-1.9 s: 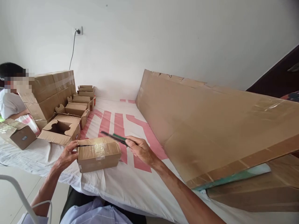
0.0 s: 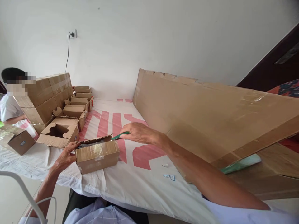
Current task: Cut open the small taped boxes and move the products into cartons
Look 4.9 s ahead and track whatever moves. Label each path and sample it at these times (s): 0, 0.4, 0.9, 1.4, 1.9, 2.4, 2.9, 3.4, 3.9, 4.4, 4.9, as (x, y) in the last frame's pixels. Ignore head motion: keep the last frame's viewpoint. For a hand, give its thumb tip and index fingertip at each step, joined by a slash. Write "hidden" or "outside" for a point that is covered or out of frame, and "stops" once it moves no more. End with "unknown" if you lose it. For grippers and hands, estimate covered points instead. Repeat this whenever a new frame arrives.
green utility knife: hidden (138, 159) (144, 165) stops
white Super Meal pouch: hidden hidden (95, 148) (95, 148) (95, 148) (95, 148) (97, 154) (101, 145) (103, 132) (95, 126) (98, 127)
left hand: (82, 156)/(85, 145) (83, 155)/(84, 142) (84, 165)/(82, 138) (85, 166)/(83, 139) (89, 160)/(84, 138) (88, 164)/(83, 138) (88, 164)/(83, 137) (88, 163)/(84, 137) (86, 144)/(83, 133) (88, 135)/(87, 131) (88, 142)/(97, 137)

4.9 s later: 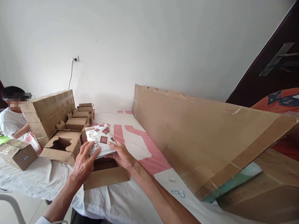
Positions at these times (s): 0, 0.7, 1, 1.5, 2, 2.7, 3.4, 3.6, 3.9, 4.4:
left hand: (91, 155)/(100, 149) (86, 141)/(87, 138) (85, 139)/(86, 138) (93, 146)/(94, 137) (93, 146)/(91, 143) (92, 144)/(91, 140) (92, 144)/(90, 140) (93, 145)/(90, 140) (92, 145)/(90, 140) (92, 141)/(91, 136)
right hand: (108, 141)/(103, 138) (110, 140)/(106, 133) (110, 138)/(106, 138) (109, 142)/(109, 135) (106, 143)/(105, 143) (106, 139)/(106, 141) (106, 139)/(108, 141) (106, 139)/(108, 140) (106, 140)/(104, 139) (107, 139)/(104, 135)

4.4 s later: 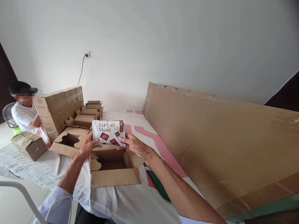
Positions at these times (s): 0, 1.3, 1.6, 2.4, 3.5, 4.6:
white Super Meal pouch: (109, 133) (147, 132) (147, 132) (132, 131) (71, 141) (79, 140)
open cardboard box with notched flaps: (70, 141) hidden (79, 131) (81, 131) (83, 126) (83, 126)
right hand: (117, 138)/(114, 134) (151, 142)/(149, 137) (151, 142)/(149, 137) (136, 141)/(135, 134) (114, 150)/(112, 143) (127, 156)/(131, 147)

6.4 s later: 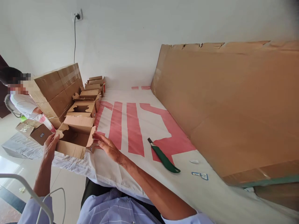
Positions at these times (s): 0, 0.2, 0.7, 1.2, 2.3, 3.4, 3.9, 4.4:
small taped cardboard box: (76, 137) (78, 134) (78, 130) (78, 129) (78, 130) (78, 132) stops
small white sticker: hidden hidden (92, 134) (92, 134) (92, 135) (91, 155) (90, 155) (82, 151)
left hand: (60, 134)/(58, 134) (63, 136)/(60, 135) (63, 133)/(63, 135) (64, 131)/(64, 134) (65, 132)/(64, 135) (93, 157)/(91, 158) (91, 157)/(90, 159) (83, 153)/(82, 155)
right hand: (96, 141)/(91, 134) (96, 140)/(92, 134) (92, 132)/(87, 128) (89, 140)/(92, 139) (90, 143)/(92, 145) (90, 156)/(92, 155) (88, 157)/(91, 156) (91, 144)/(92, 141)

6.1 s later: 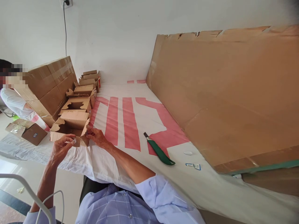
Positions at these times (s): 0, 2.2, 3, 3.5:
left hand: (76, 142)/(74, 145) (35, 113)/(32, 114) (75, 141)/(62, 131) (74, 135)/(62, 125)
right hand: (86, 136)/(87, 135) (99, 142)/(99, 146) unknown

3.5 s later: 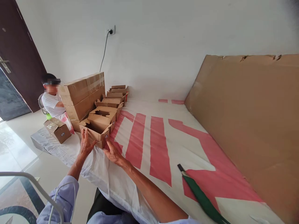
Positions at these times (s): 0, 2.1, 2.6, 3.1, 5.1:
green utility knife: (200, 197) hidden hidden (203, 189) (210, 203)
small taped cardboard box: (96, 129) (91, 135) stops
small taped cardboard box: (58, 130) (58, 130) (58, 132) (61, 135) (90, 164)
left hand: (96, 140)/(87, 128) (75, 150)/(69, 144) (61, 134)/(54, 128) (61, 140)/(60, 140) (75, 157)/(72, 154)

